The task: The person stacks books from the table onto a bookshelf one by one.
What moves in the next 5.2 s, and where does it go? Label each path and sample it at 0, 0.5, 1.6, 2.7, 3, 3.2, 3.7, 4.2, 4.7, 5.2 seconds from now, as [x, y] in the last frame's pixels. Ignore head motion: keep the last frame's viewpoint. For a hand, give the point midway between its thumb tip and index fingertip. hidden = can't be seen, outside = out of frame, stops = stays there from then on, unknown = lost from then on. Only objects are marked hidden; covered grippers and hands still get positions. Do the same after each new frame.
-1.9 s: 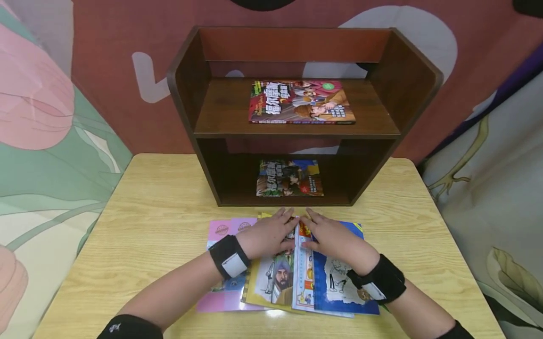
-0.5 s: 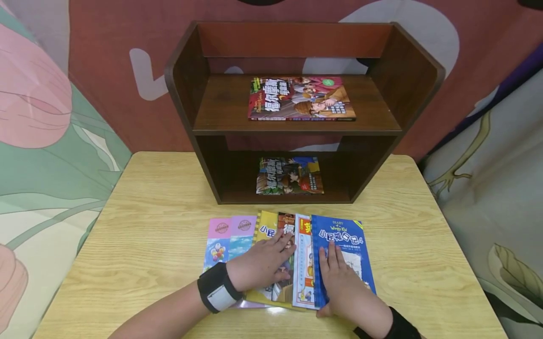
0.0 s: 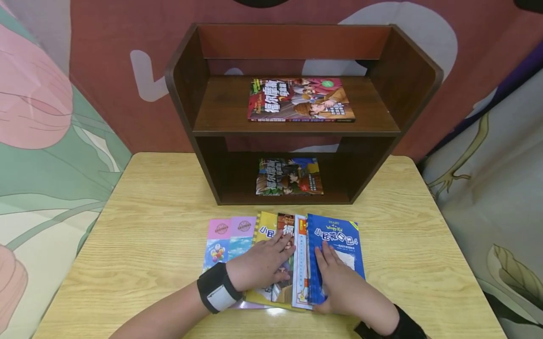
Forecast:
dark blue Wimpy Kid book: [336, 262] [322, 260] [311, 250] [300, 239] [298, 241] [295, 242] [294, 241] [294, 239] [292, 237] [293, 226]
right hand: [314, 279] [307, 280] [318, 283] [328, 250] [326, 251] [322, 253] [321, 254] [324, 248] [325, 243] [324, 233]

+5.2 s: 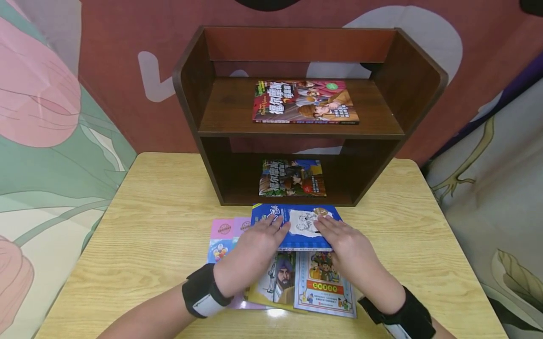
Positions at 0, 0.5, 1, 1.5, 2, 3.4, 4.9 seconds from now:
dark blue Wimpy Kid book: [296, 227] [299, 205] [299, 185] [295, 183] [293, 187] [292, 186] [291, 177]
left hand: [287, 234] [288, 214] [287, 190] [284, 187] [284, 197] [283, 201] [284, 190]
right hand: [327, 235] [323, 213] [321, 190] [317, 185] [314, 195] [307, 200] [307, 189]

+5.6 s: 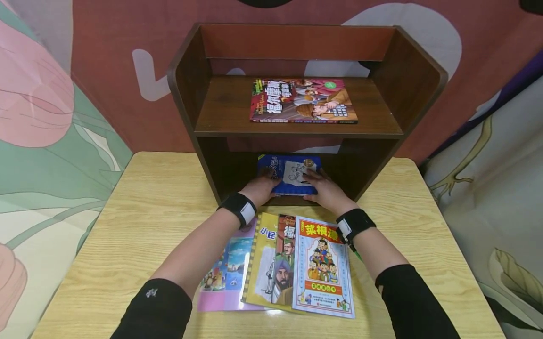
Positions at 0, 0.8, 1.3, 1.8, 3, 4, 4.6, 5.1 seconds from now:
light blue cartoon book with red and yellow title: [322, 264] [322, 264] [322, 264] [322, 264] [322, 264] [323, 257] [324, 252] [317, 252]
left hand: [283, 187] [282, 187] [282, 188] [298, 209] [298, 251] [302, 241] [298, 233] [295, 235]
right hand: [305, 187] [305, 186] [305, 186] [306, 192] [309, 286] [316, 276] [321, 262] [318, 262]

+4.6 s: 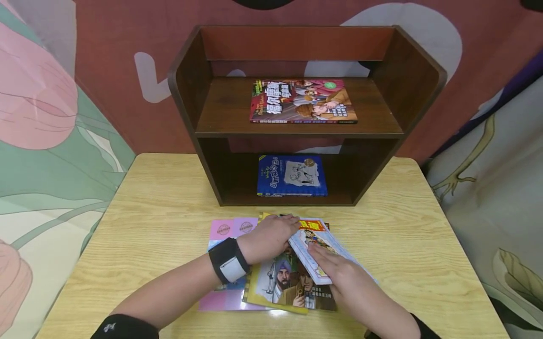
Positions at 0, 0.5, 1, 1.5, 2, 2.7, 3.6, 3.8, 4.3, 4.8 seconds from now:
light blue cartoon book with red and yellow title: [325, 251] [318, 251] [310, 245] [303, 235] [296, 229] [296, 214] [293, 183] stops
left hand: [298, 232] [295, 235] [289, 233] [280, 230] [276, 227] [282, 211] [278, 183] [277, 186] [283, 200] [282, 198]
right hand: [321, 261] [318, 262] [321, 256] [329, 249] [326, 243] [325, 218] [314, 185] [312, 187] [305, 200] [304, 201]

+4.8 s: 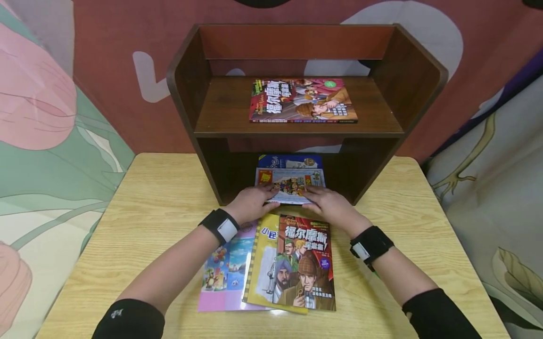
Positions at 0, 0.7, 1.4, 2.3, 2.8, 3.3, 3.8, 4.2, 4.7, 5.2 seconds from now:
light blue cartoon book with red and yellow title: [290, 186] [289, 179] [289, 173] stops
left hand: [282, 198] [279, 192] [281, 186] [279, 186] [282, 194] [292, 221] [293, 247] [288, 260] stops
right hand: [304, 200] [302, 193] [303, 186] [303, 187] [305, 188] [302, 213] [303, 246] [299, 277] [297, 288] [298, 288]

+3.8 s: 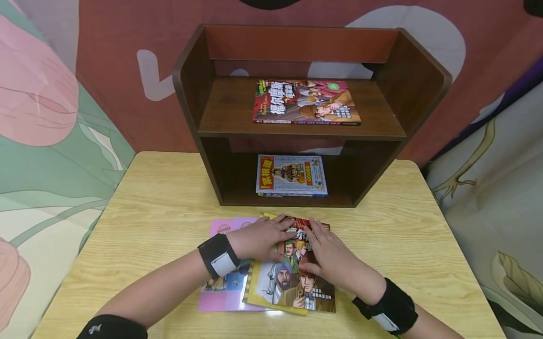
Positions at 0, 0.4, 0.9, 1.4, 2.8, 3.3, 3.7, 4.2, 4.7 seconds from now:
red Sherlock Holmes comic book: [305, 263] [305, 263] [305, 263] [304, 265] [306, 262] [312, 256] [313, 249] [310, 242] [308, 238]
left hand: [294, 248] [289, 261] [289, 261] [288, 263] [295, 247] [291, 251] [288, 259] [293, 261] [294, 239]
right hand: [304, 247] [300, 278] [298, 289] [298, 289] [311, 283] [306, 287] [312, 273] [328, 260] [333, 248]

